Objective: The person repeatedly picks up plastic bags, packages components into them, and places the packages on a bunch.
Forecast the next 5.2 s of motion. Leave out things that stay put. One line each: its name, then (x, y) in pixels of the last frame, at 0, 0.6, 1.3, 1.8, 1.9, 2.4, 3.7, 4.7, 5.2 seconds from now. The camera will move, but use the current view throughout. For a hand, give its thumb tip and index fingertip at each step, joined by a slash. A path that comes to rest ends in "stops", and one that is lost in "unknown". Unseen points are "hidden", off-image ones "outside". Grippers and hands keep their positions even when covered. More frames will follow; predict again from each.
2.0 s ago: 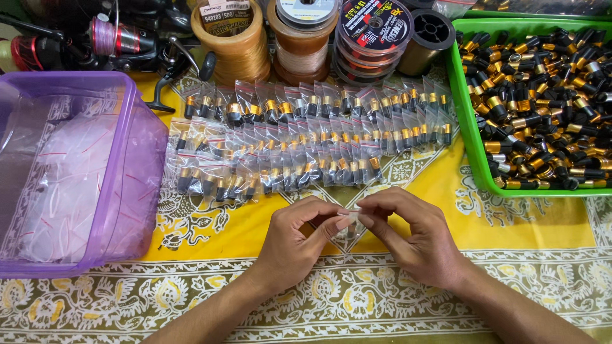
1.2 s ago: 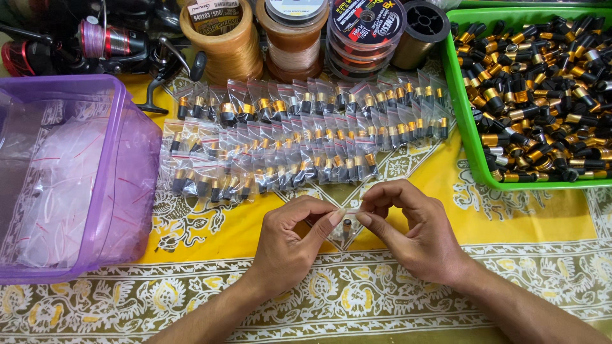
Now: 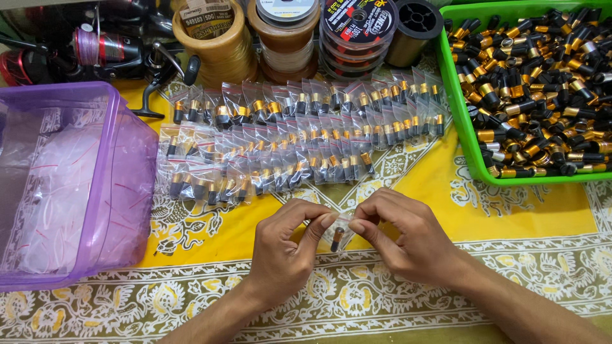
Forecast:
small clear zip bag with black-and-gold component: (338, 232) (338, 222) (358, 142) (371, 153) (372, 155) (376, 159) stops
small clear zip bag: hidden hidden hidden hidden hidden hidden hidden (316, 233) (354, 222)
left hand: (330, 217)/(333, 221) (331, 219)/(333, 200) (354, 145)/(355, 120) (378, 147)/(370, 125) (381, 151)/(372, 127) (382, 165)/(359, 149) (62, 238)/(70, 188) (274, 262)/(290, 233) (357, 258)/(365, 195)
right hand: (352, 226)/(360, 227) (353, 220)/(372, 229) (329, 272)/(349, 263) (329, 273)/(351, 262) (329, 274)/(351, 263) (329, 272)/(351, 264) (339, 254)/(354, 261) (360, 229)/(352, 218) (372, 210)/(368, 224)

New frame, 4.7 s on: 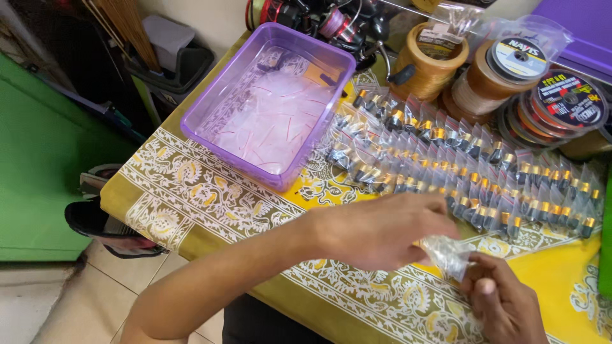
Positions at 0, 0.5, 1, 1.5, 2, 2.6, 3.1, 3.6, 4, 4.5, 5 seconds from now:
small clear zip bag: (446, 256) (489, 267) (496, 272) (493, 269) (483, 267) (483, 265) (477, 265) (477, 266) (478, 267) (478, 264) (470, 256)
black-and-gold cylindrical component: hidden hidden hidden hidden hidden hidden hidden hidden hidden outside (581, 279)
left hand: (424, 258)/(452, 243) (505, 297)/(536, 250) (512, 292)/(519, 259) (499, 287)/(498, 253) (489, 277)/(496, 253) (485, 283)/(493, 253) (480, 283)/(490, 254) (478, 283)/(487, 255) (480, 283)/(489, 256) (482, 281)/(490, 254) (484, 273)/(490, 240)
right hand: (480, 276)/(462, 263) (500, 267)/(484, 277) (495, 277)/(482, 266) (501, 286)/(487, 265) (491, 279)/(492, 263) outside outside outside outside outside (596, 275)/(575, 251)

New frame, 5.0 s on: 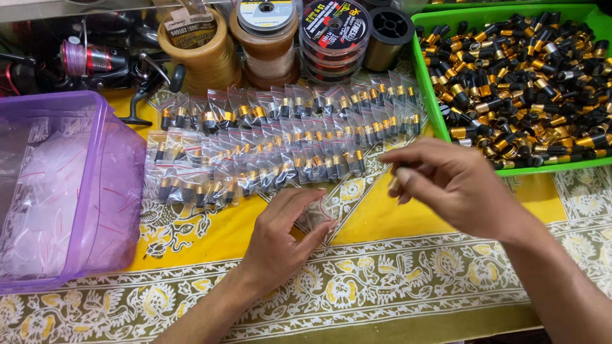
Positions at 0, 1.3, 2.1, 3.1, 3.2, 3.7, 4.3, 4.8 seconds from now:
small clear zip bag: (315, 216) (320, 219) (334, 217) (336, 225) (337, 226) (332, 224) (335, 217) (311, 187)
black-and-gold cylindrical component: (396, 184) (316, 224) (336, 218) (340, 230) (341, 231) (333, 228) (333, 229) (313, 198)
left hand: (332, 225)/(324, 191) (341, 235)/(330, 198) (329, 213)/(330, 215) (333, 219)/(337, 218) (336, 221)/(338, 220) (329, 213)/(328, 220) (331, 218)/(332, 208) (306, 191)/(299, 165)
right hand: (402, 175)/(382, 162) (339, 223)/(335, 220) (346, 214)/(345, 205) (341, 220)/(342, 216) (341, 221)/(342, 216) (344, 219)/(345, 219) (351, 208)/(355, 213) (326, 252)/(340, 244)

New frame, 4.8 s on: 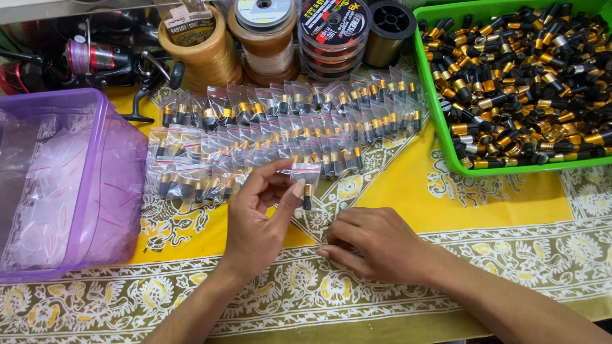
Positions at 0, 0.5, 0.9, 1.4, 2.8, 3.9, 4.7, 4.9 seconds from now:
small clear zip bag: (305, 185) (352, 151) (364, 153) stops
black-and-gold cylindrical component: (307, 196) (354, 158) (366, 157) stops
small clear zip bag: hidden hidden hidden hidden hidden (21, 206) (333, 214) (334, 217)
left hand: (300, 189)/(294, 163) (348, 146)/(351, 141) (361, 142)/(365, 138) (350, 151)/(360, 154) outside/(12, 190) (25, 232)/(20, 199) (343, 222)/(336, 196) (341, 220)/(339, 194)
right hand: (322, 250)/(336, 243) (323, 252)/(334, 241) (323, 254)/(336, 241) (323, 254)/(338, 242) (326, 246)/(335, 246) (338, 233)/(347, 236) (348, 212)/(346, 203) (337, 215)/(336, 215)

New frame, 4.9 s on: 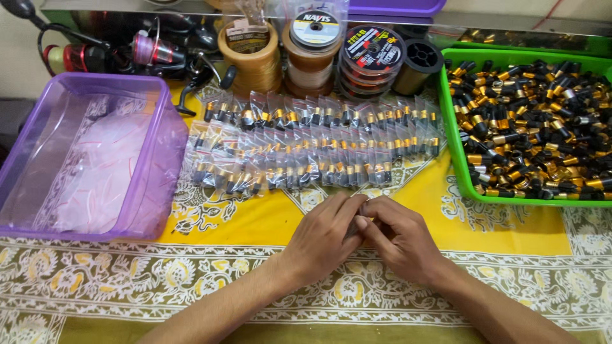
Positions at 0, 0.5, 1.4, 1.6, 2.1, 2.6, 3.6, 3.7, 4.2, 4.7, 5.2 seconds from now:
small clear zip bag: (358, 222) (363, 221) (357, 230) (363, 216) (353, 223) (345, 225) (344, 216) (342, 218) (344, 218) (351, 219) (351, 216)
black-and-gold cylindrical component: hidden hidden hidden hidden hidden (542, 142) (364, 204) (360, 207) (347, 223) (350, 223) (353, 219)
left hand: (364, 225)/(365, 202) (364, 227)/(368, 203) (365, 233)/(362, 198) (367, 231)/(361, 200) (366, 236)/(357, 204) (358, 239)/(348, 213) (358, 228)/(348, 196) (359, 229)/(349, 196) (364, 236)/(351, 194) (355, 219)/(355, 210) (354, 216)/(351, 210)
right hand: (361, 220)/(359, 221) (357, 229)/(351, 237) (362, 243)/(359, 224) (386, 217)/(387, 193) (577, 120)/(582, 114) (533, 152)/(536, 138) (370, 210)/(375, 200) (367, 215)/(373, 204) (361, 222)/(359, 218) (367, 219)/(365, 210) (364, 225)/(363, 210)

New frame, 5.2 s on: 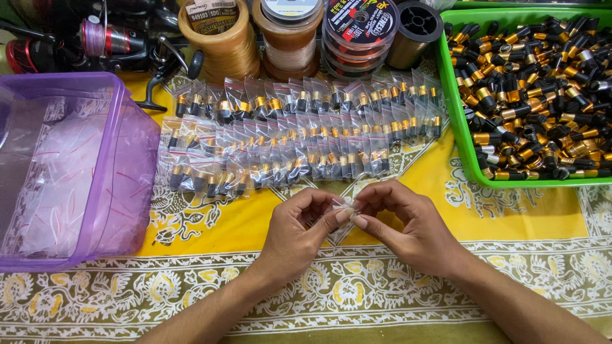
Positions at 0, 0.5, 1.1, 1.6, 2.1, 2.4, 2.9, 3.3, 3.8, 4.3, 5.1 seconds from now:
small clear zip bag: (343, 212) (343, 215) (343, 212) (350, 212) (349, 218) (346, 222) (347, 229) (344, 224) (346, 214) (370, 165) (396, 156)
black-and-gold cylindrical component: (345, 216) (345, 220) (344, 216) (351, 216) (349, 221) (344, 227) (348, 236) (342, 229) (342, 220) (370, 174) (399, 160)
left hand: (346, 212)/(343, 205) (352, 221)/(350, 206) (352, 223)/(350, 204) (347, 212)/(350, 208) (346, 211)/(347, 214) (350, 214)/(353, 217) (350, 216)/(349, 221) (341, 207)/(342, 213) (339, 207)/(341, 201) (371, 156)/(365, 146) (393, 140)/(389, 125)
right hand: (358, 222)/(356, 205) (360, 221)/(363, 214) (362, 213)/(363, 197) (363, 218)/(362, 198) (363, 218)/(368, 207) (357, 222)/(355, 215) (356, 223)/(358, 224) (364, 218)/(370, 222) (362, 216)/(387, 233) (340, 247)/(365, 248) (344, 251)/(360, 247)

